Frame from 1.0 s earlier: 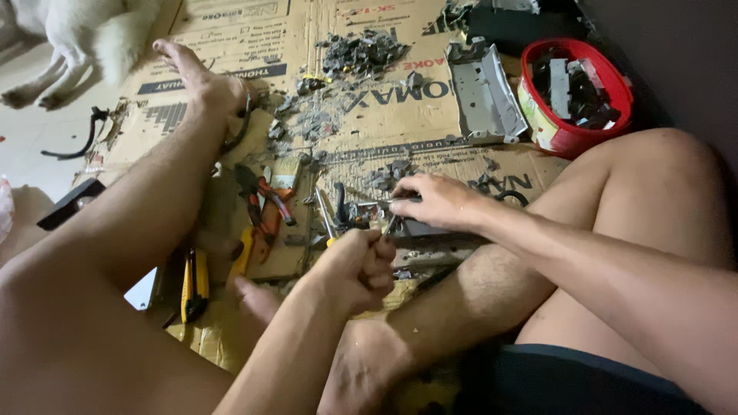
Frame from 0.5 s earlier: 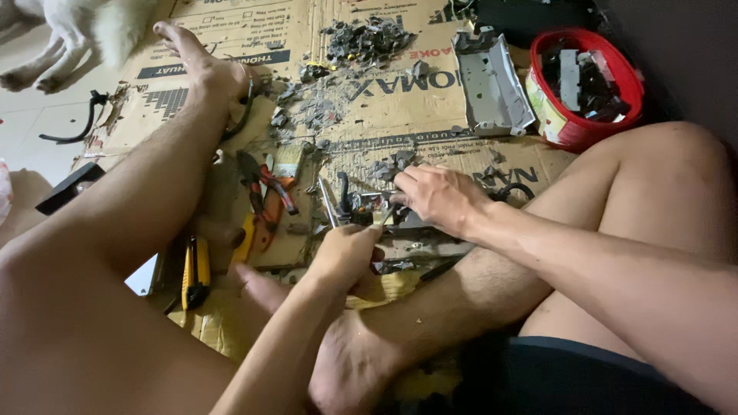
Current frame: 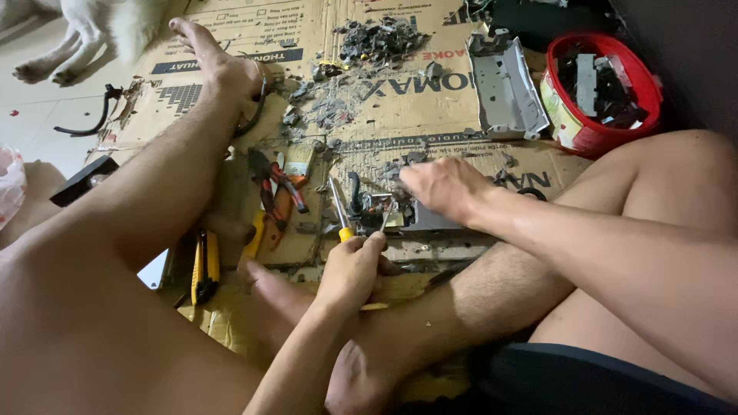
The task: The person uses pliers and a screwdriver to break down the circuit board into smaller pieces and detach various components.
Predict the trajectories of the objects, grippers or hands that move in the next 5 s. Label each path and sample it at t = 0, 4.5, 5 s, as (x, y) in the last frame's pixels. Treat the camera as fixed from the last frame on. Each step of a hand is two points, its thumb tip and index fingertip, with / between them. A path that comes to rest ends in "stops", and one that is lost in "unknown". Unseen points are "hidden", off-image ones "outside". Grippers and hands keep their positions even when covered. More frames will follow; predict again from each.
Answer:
grey plastic device with circuit board: (429, 216) (432, 209) (448, 194)
left hand: (218, 105)/(194, 37) (354, 264)/(322, 251) (365, 237)/(366, 238)
right hand: (420, 173)/(421, 183) (402, 180)/(430, 156) (455, 227)/(444, 167)

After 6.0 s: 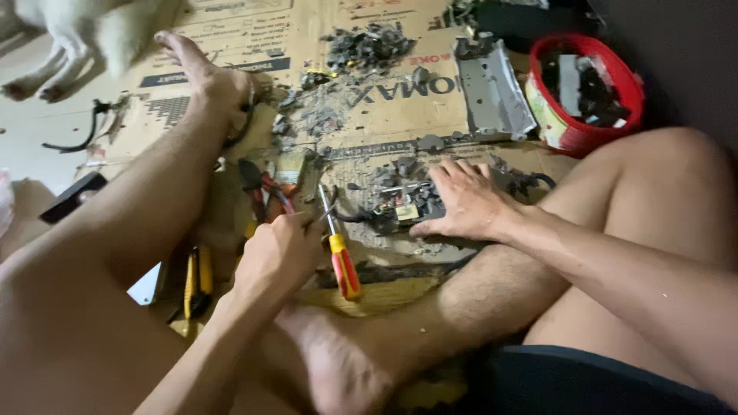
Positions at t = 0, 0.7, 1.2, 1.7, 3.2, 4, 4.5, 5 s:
small thin screwdriver: (322, 219) (335, 222) (345, 225) hidden hidden hidden hidden hidden
left hand: (320, 223)/(319, 233) (349, 211)/(334, 219) (341, 218)/(333, 226) (357, 203)/(349, 216) (353, 225)/(349, 233) (369, 231)/(365, 235) (358, 217)/(358, 214) (364, 236)/(367, 227)
right hand: (407, 233)/(432, 179) (406, 241)/(426, 184) (412, 242)/(426, 192) (417, 227)/(428, 189) (408, 228)/(414, 191) (405, 240)/(420, 194) stops

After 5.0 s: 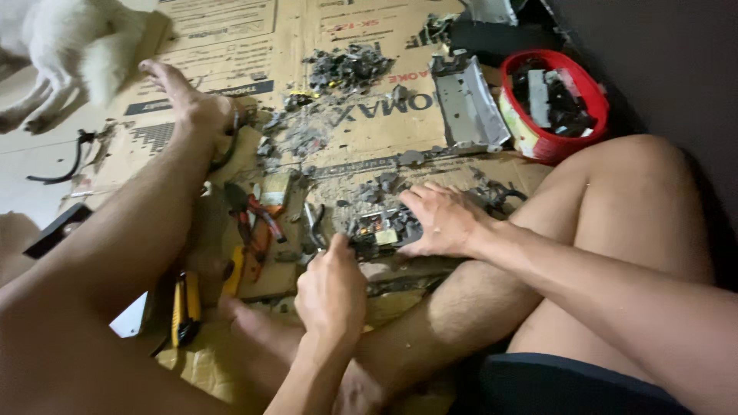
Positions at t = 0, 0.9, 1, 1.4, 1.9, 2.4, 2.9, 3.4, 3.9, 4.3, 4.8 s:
grey plastic device with circuit board: (408, 227) (418, 224) stops
left hand: (347, 257)/(350, 248) (340, 251)/(339, 255) (344, 253)/(345, 253) (334, 249)/(336, 248) (318, 243)/(314, 249) (316, 241)/(315, 241) (319, 234)/(323, 238) (324, 232)/(327, 233) (338, 249)/(335, 253) (326, 234)/(324, 248) (342, 247)/(334, 252)
right hand: (397, 253)/(404, 207) (405, 255)/(411, 203) (408, 251)/(410, 202) (421, 257)/(421, 204) (418, 252)/(420, 203) (418, 249)/(419, 202) (417, 249)/(416, 201) (418, 245)/(417, 201) (411, 253)/(419, 205) (409, 252)/(415, 202) (420, 246)/(415, 203)

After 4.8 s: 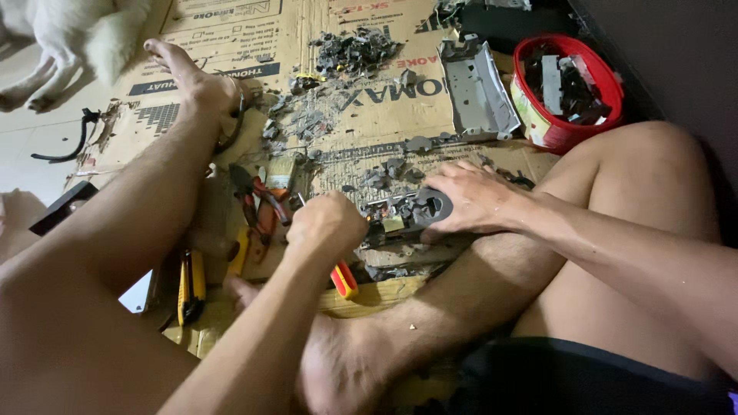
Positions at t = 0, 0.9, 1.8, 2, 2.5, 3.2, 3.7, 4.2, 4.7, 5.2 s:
grey plastic device with circuit board: (428, 210) (439, 208) (431, 211) (417, 213) (413, 228) stops
small thin screwdriver: hidden hidden hidden (354, 226) hidden hidden (359, 227) (349, 226) (338, 224) hidden
left hand: (350, 230)/(342, 234) (353, 228)/(356, 226) (348, 222)/(354, 222) (350, 237)/(353, 232) (340, 234)/(348, 234) (355, 221)/(350, 231) (361, 233)/(360, 233) (343, 244)/(351, 247) (347, 217)/(334, 230) (338, 212)/(332, 208)
right hand: (428, 232)/(424, 189) (450, 223)/(433, 184) (419, 230)/(424, 186) (395, 237)/(405, 191) (388, 254)/(403, 208) (394, 253)/(405, 210) (384, 244)/(403, 201) stops

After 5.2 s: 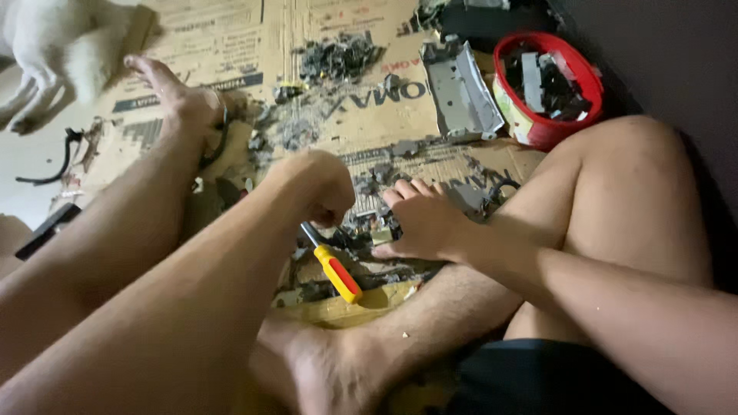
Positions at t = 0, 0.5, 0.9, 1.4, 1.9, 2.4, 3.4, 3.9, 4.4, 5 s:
grey plastic device with circuit board: (395, 228) (395, 221) (395, 221) (397, 223) (457, 196) (394, 221) stops
small thin screwdriver: hidden hidden hidden hidden hidden (329, 234) (328, 242) (332, 254) (331, 219) (331, 227)
left hand: (325, 219)/(319, 215) (362, 217)/(353, 224) (344, 258)/(352, 256) (333, 219)/(333, 221) (353, 219)/(355, 227) (329, 249)/(329, 251) (315, 247)/(329, 249) (321, 266)/(321, 271) (354, 236)/(332, 234) (332, 234)/(327, 234)
right hand: (369, 251)/(393, 207) (372, 250)/(391, 206) (373, 248)/(391, 202) (373, 250)/(395, 203) (378, 250)/(395, 208) (374, 248)/(390, 206) (380, 248)/(384, 204) (386, 251)/(384, 204) (398, 229)/(386, 202) (391, 240)/(383, 204)

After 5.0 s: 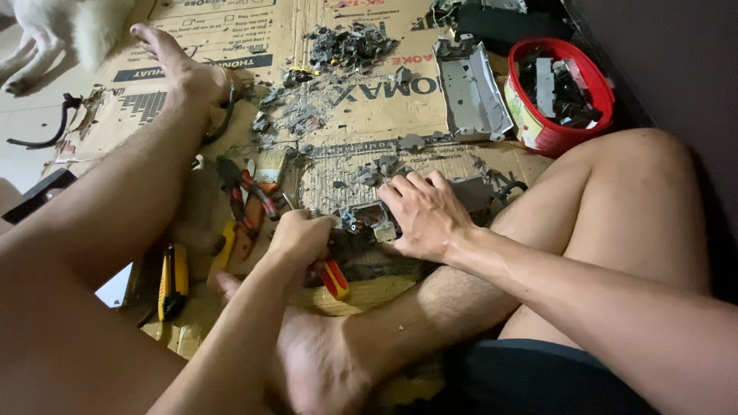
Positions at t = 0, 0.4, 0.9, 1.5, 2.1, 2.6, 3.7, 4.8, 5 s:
grey plastic device with circuit board: (392, 220) (392, 221) (392, 222) (390, 220) (390, 211) (391, 215) (392, 202) stops
small thin screwdriver: (332, 220) (324, 200) (337, 226) hidden hidden (344, 220) (330, 238) (343, 214) hidden
left hand: (333, 227)/(327, 226) (333, 209)/(325, 216) (330, 234)/(340, 234) (338, 221)/(332, 227) (355, 221)/(358, 220) (341, 227)/(348, 224) (327, 250)/(334, 238) (334, 226)/(345, 230) (341, 219)/(344, 221)
right hand: (393, 237)/(387, 200) (392, 224)/(391, 197) (385, 245)/(388, 201) (387, 225)/(391, 197) (384, 223)/(390, 195) (366, 227)/(384, 194) (374, 223)/(383, 179) (378, 229)/(388, 185) (376, 229)/(387, 184)

